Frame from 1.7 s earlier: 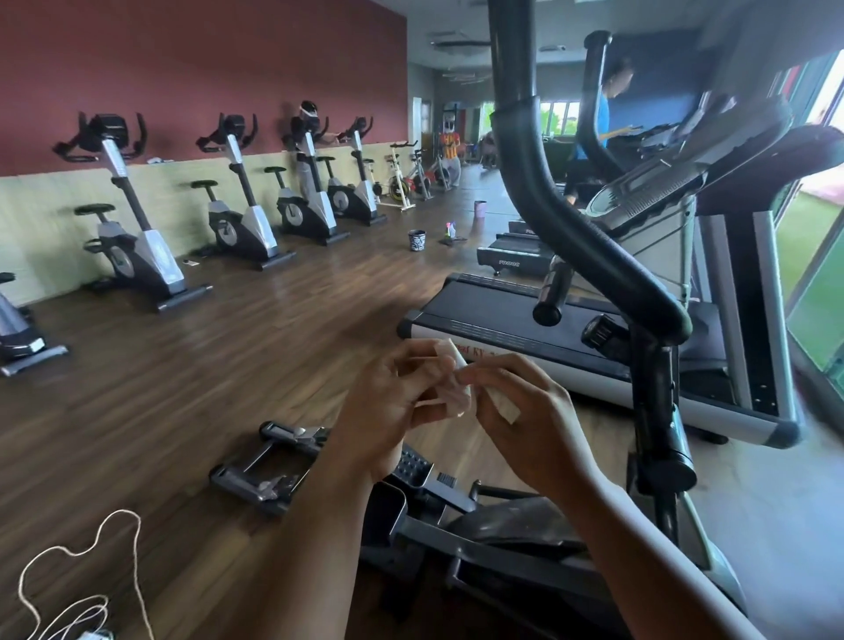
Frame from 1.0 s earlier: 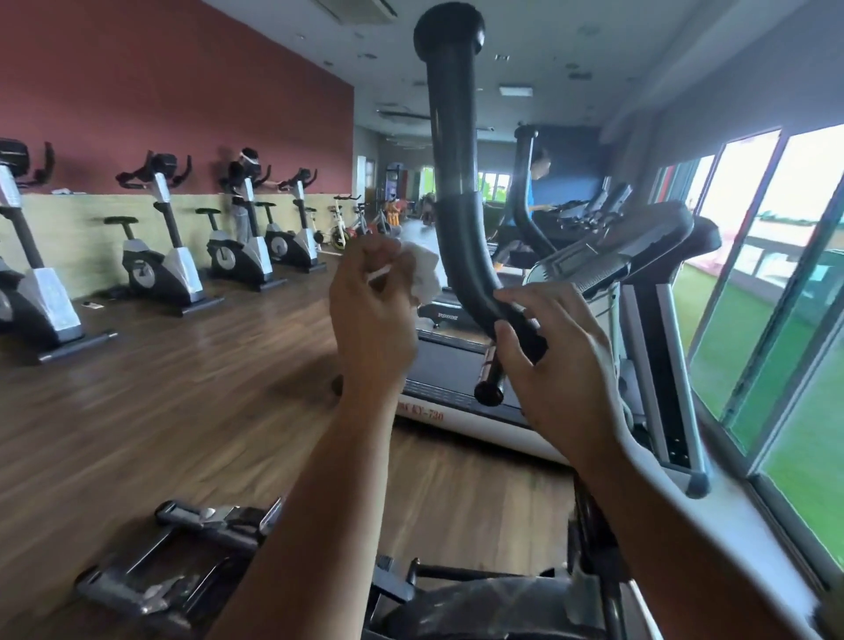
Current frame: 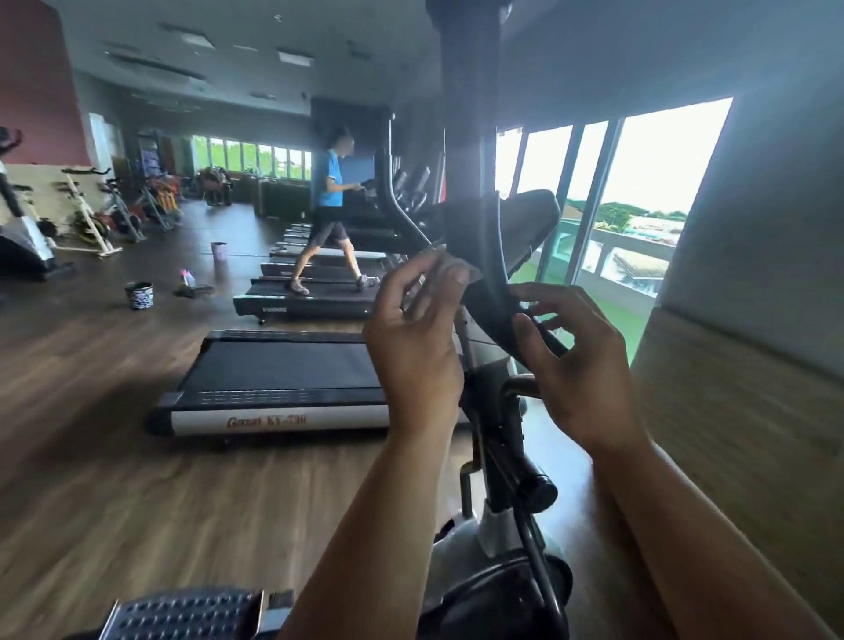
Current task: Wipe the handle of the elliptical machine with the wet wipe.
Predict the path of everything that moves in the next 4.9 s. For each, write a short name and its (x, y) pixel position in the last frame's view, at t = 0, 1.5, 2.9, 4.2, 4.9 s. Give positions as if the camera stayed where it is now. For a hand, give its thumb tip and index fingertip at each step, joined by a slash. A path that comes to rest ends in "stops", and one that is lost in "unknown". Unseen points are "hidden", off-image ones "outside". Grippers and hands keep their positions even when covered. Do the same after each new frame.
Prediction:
white wet wipe: (458, 272) (544, 387) (535, 393) (536, 375) (499, 330)
left hand: (460, 272)/(443, 257) (554, 389)/(536, 388) (552, 400)/(541, 382) (537, 370)/(543, 378) (497, 337)/(511, 304)
right hand: (523, 318)/(510, 292) (578, 365)/(576, 351) (584, 399)/(581, 373) (505, 358)/(505, 322) (497, 358)/(531, 328)

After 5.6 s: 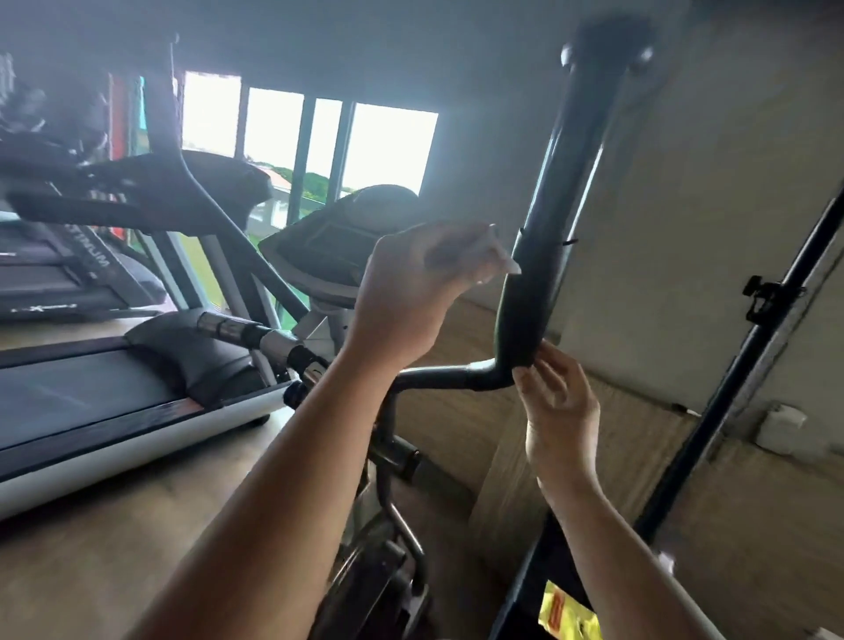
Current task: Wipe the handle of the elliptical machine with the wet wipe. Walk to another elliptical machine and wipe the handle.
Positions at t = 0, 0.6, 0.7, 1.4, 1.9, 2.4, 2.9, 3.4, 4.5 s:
white wet wipe: (485, 255) (288, 489) outside hidden hidden hidden hidden hidden hidden
left hand: (494, 259)/(497, 242) (298, 509)/(288, 485) (210, 638)/(191, 608) unknown
right hand: (518, 371)/(532, 344) (371, 547)/(370, 538) outside unknown

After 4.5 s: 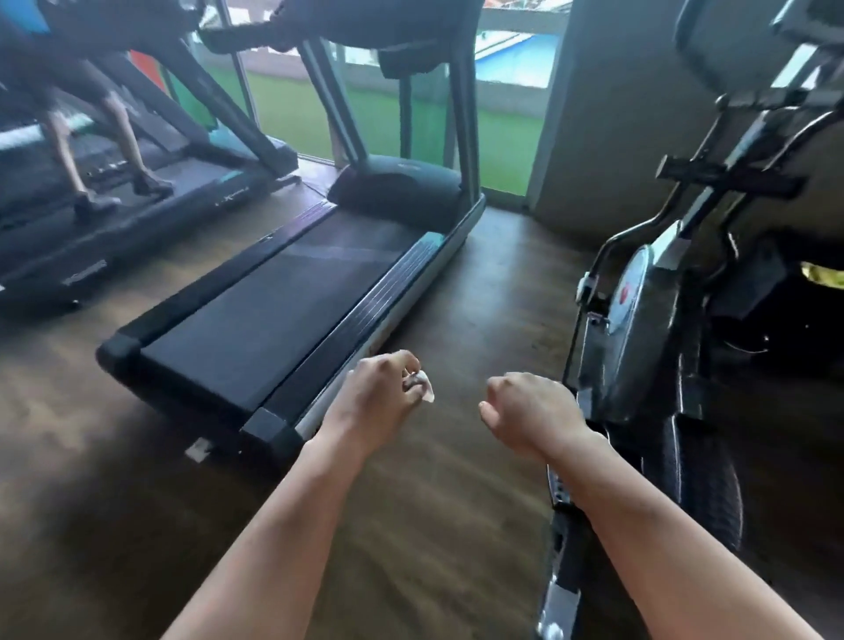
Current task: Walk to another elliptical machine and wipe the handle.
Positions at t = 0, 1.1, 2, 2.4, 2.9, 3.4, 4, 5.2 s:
white wet wipe: (419, 384) (585, 157) outside outside outside outside outside (680, 32)
left hand: (419, 383)/(420, 378) (588, 155)/(590, 155) outside outside outside outside outside (673, 41)/(685, 24)
right hand: (481, 400)/(494, 402) (619, 171)/(628, 181) outside outside outside outside outside unknown

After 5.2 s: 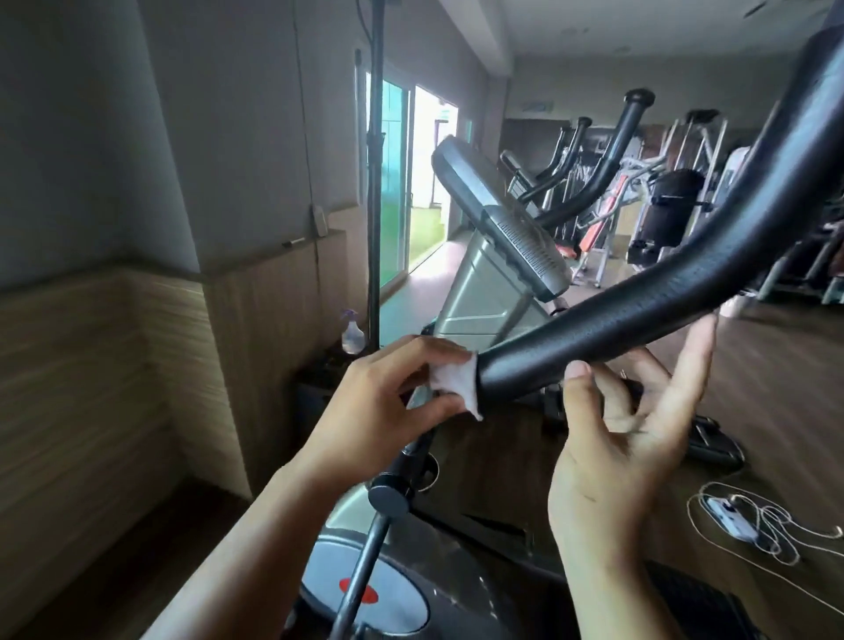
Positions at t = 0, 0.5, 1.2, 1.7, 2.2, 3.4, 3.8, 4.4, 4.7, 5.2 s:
white wet wipe: (456, 380) (444, 382) (536, 344) (608, 304) (730, 209) (741, 327) (843, 372) outside (809, 160) outside
left hand: (454, 403)/(457, 362) (446, 396)/(458, 357) (534, 367)/(547, 331) (636, 309)/(641, 276) (743, 221)/(728, 187) (743, 354)/(758, 291) (815, 388)/outside (823, 218)/outside (783, 214)/outside (752, 225)/(825, 105)

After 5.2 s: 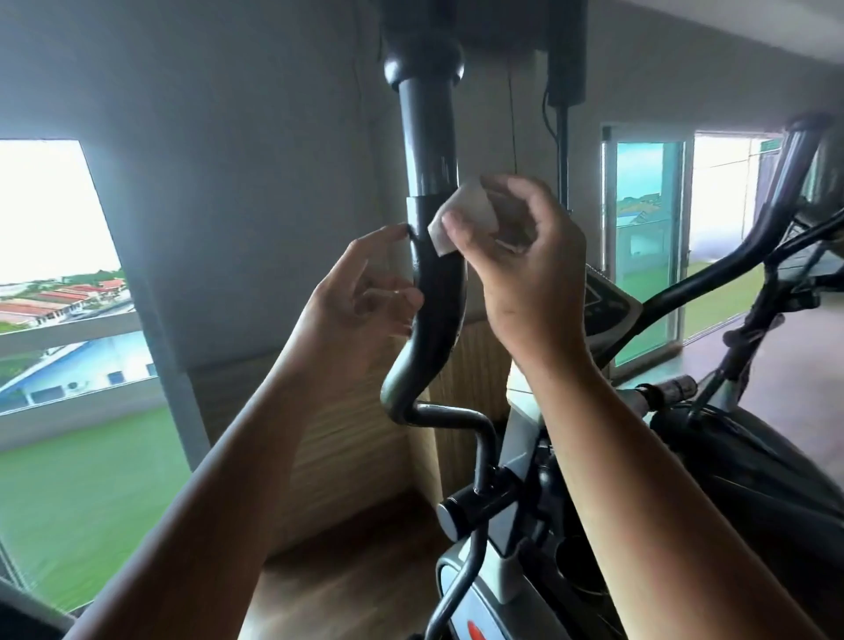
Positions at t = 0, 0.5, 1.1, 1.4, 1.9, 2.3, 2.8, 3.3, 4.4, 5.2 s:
white wet wipe: (462, 215) (467, 282) (433, 386) (418, 404) (414, 418) (420, 402) (454, 367) (468, 264) (431, 380) (430, 431)
left hand: (416, 301)/(408, 236) (422, 313)/(412, 248) (410, 359)/(415, 302) (411, 365)/(422, 320) (411, 368)/(425, 323) (409, 368)/(423, 326) (402, 368)/(428, 328) (421, 369)/(413, 317) (406, 376)/(400, 335) (406, 441)/(398, 418)
right hand: (450, 216)/(476, 189) (450, 288)/(473, 268) (419, 390)/(439, 368) (407, 404)/(424, 387) (406, 421)/(411, 393) (406, 418)/(408, 392) (439, 378)/(439, 343) (458, 268)/(458, 228) (419, 398)/(408, 371) (420, 440)/(422, 422)

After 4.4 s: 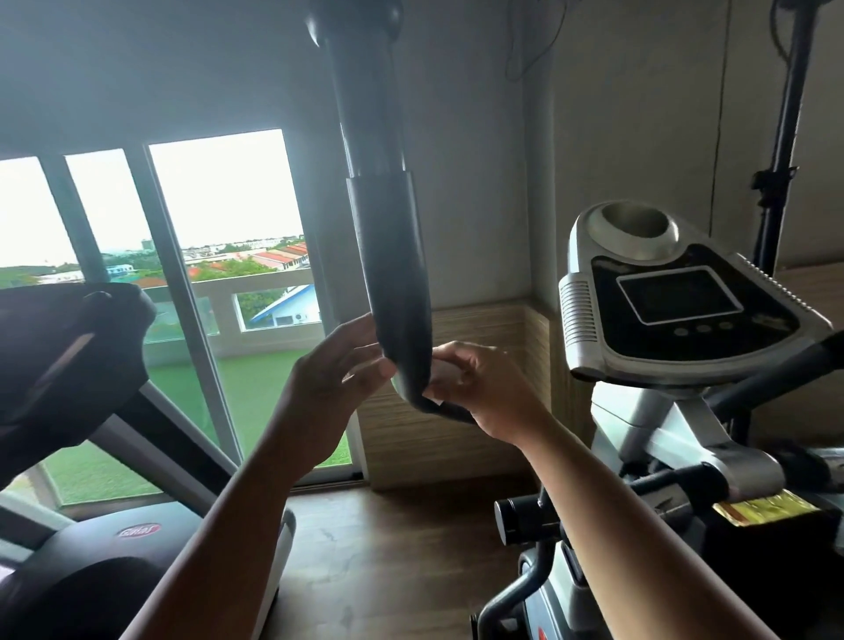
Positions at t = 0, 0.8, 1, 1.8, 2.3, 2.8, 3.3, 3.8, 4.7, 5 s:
white wet wipe: (442, 376) (430, 428) (390, 440) (384, 400) (408, 404) (406, 399) (395, 363) (381, 343) (401, 302) (396, 221)
left hand: (392, 368)/(392, 324) (389, 433)/(381, 409) (386, 463)/(385, 436) (392, 416)/(383, 388) (418, 419)/(409, 393) (418, 411)/(407, 383) (404, 386)/(395, 346) (386, 366)/(383, 312) (381, 313)/(420, 291) (388, 216)/(401, 197)
right hand: (421, 392)/(419, 362) (416, 436)/(426, 417) (386, 436)/(390, 422) (420, 419)/(423, 398) (406, 381)/(408, 357) (413, 380)/(421, 352) (411, 380)/(409, 353) (387, 327)/(367, 289) (403, 336)/(388, 290) (390, 338)/(393, 291)

